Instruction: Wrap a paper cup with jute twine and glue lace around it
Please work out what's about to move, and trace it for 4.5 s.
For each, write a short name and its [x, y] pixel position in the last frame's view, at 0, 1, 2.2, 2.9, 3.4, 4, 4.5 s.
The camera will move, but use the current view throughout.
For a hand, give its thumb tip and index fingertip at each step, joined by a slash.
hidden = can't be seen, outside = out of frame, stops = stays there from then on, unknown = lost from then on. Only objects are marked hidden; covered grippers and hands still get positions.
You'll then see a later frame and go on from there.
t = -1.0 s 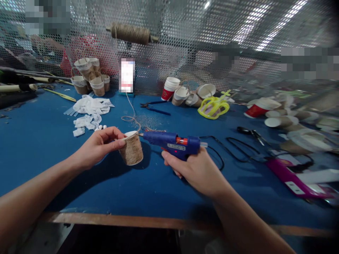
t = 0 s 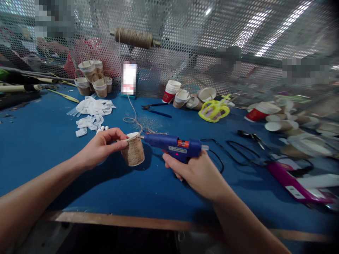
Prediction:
twine-wrapped paper cup: [134, 150] [131, 151] [128, 170] [131, 173] [135, 167] [133, 164] [132, 162]
blue hot glue gun: [177, 147] [174, 128] stops
jute twine strand: [136, 120] [136, 120] [138, 129] [136, 129] [137, 127] stops
left hand: [129, 144]/[125, 144] [127, 143]/[121, 144] [128, 153]/[123, 154] [128, 157]/[129, 152] [138, 162]/[136, 156] [137, 159]/[134, 157] [139, 161]/[136, 156]
right hand: [164, 156]/[171, 167] [171, 126]/[170, 127] [146, 151]/[147, 151] [147, 155]/[145, 160] [144, 153]/[143, 160] [143, 151]/[138, 152] [143, 150]/[140, 154]

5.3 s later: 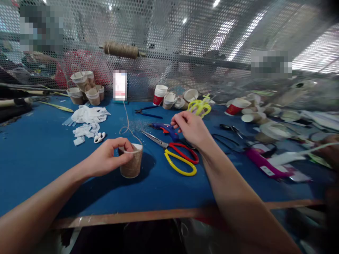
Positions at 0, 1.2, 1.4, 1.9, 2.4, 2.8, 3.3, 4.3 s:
twine-wrapped paper cup: [131, 162] [131, 154] [134, 151] stops
blue hot glue gun: [167, 129] [177, 135] [175, 140] [171, 145] [171, 146] [171, 147] [173, 143] [172, 140]
left hand: [133, 153]/[129, 157] [129, 145]/[124, 148] stops
right hand: [175, 116]/[171, 123] [164, 149]/[163, 152] [162, 150]/[165, 154] [159, 152]/[157, 153] unknown

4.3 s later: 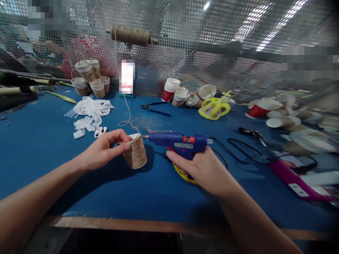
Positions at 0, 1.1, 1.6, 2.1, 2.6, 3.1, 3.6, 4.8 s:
twine-wrapped paper cup: [136, 152] [136, 152] [135, 152] [135, 152] [135, 152] [135, 152] [135, 152] [133, 159]
blue hot glue gun: [181, 143] [179, 150] [177, 151] [180, 147] [182, 145] [181, 142] [179, 140] [177, 131]
left hand: [131, 144]/[126, 148] [132, 145]/[126, 148] [133, 146]/[126, 149] [132, 145]/[126, 148] [132, 145]/[126, 148] [132, 144]/[126, 148] [131, 145]/[126, 148] [131, 151]/[125, 155]
right hand: [168, 151]/[180, 163] [165, 156]/[164, 158] [163, 158]/[164, 163] unknown

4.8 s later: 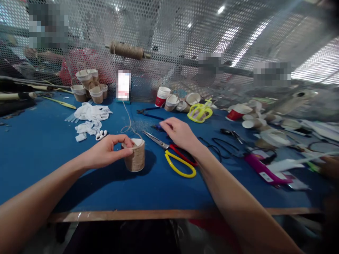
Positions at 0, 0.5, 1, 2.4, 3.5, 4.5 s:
twine-wrapped paper cup: [135, 156] [135, 165] [134, 164] [138, 171] [135, 166] [135, 164]
jute twine strand: [130, 127] [139, 125] [142, 128] [141, 132] stops
left hand: [133, 149]/[128, 153] [135, 155]/[130, 158] [134, 153]/[130, 156] [133, 154]/[130, 156] [139, 158]/[132, 159] [139, 160]/[135, 163]
right hand: [161, 125]/[157, 129] [145, 135]/[146, 146] [151, 148]/[151, 150] [152, 155]/[148, 158] [150, 155]/[144, 156] [147, 159]/[143, 163]

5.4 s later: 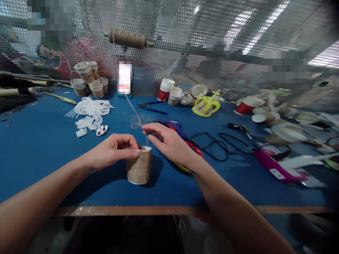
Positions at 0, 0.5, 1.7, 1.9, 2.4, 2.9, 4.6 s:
twine-wrapped paper cup: [139, 166] [139, 156] [140, 143] stops
blue hot glue gun: [174, 127] [174, 127] [180, 137] [176, 144] [176, 144] [177, 144] [182, 141]
jute twine strand: [140, 124] [133, 120] stops
left hand: [141, 153]/[135, 155] [138, 148]/[134, 151] [134, 140]/[130, 141] stops
right hand: [151, 135]/[143, 129] [183, 119]/[180, 124] [166, 145]/[165, 148] [167, 151]/[161, 152] [169, 153]/[161, 154] [172, 153]/[162, 154] [175, 148]/[165, 150]

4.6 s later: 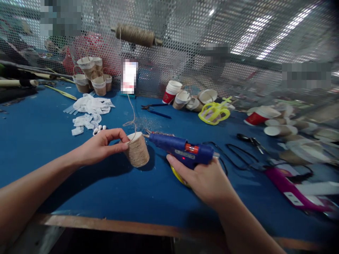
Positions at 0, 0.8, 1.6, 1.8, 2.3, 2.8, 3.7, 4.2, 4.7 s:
twine-wrapped paper cup: [138, 150] [138, 151] [138, 150] [138, 150] [138, 150] [138, 151] [138, 150] [137, 151] [131, 157]
blue hot glue gun: [184, 150] [181, 148] [181, 152] [179, 153] [181, 149] [178, 155] [181, 148] [184, 130] [178, 131]
right hand: [175, 158]/[165, 158] [170, 154]/[165, 158] [166, 159]/[165, 166] [168, 163]/[164, 168] [168, 155]/[163, 159] [166, 169]/[160, 167] [170, 154]/[165, 158] [174, 138]/[176, 139] [175, 131]/[184, 139]

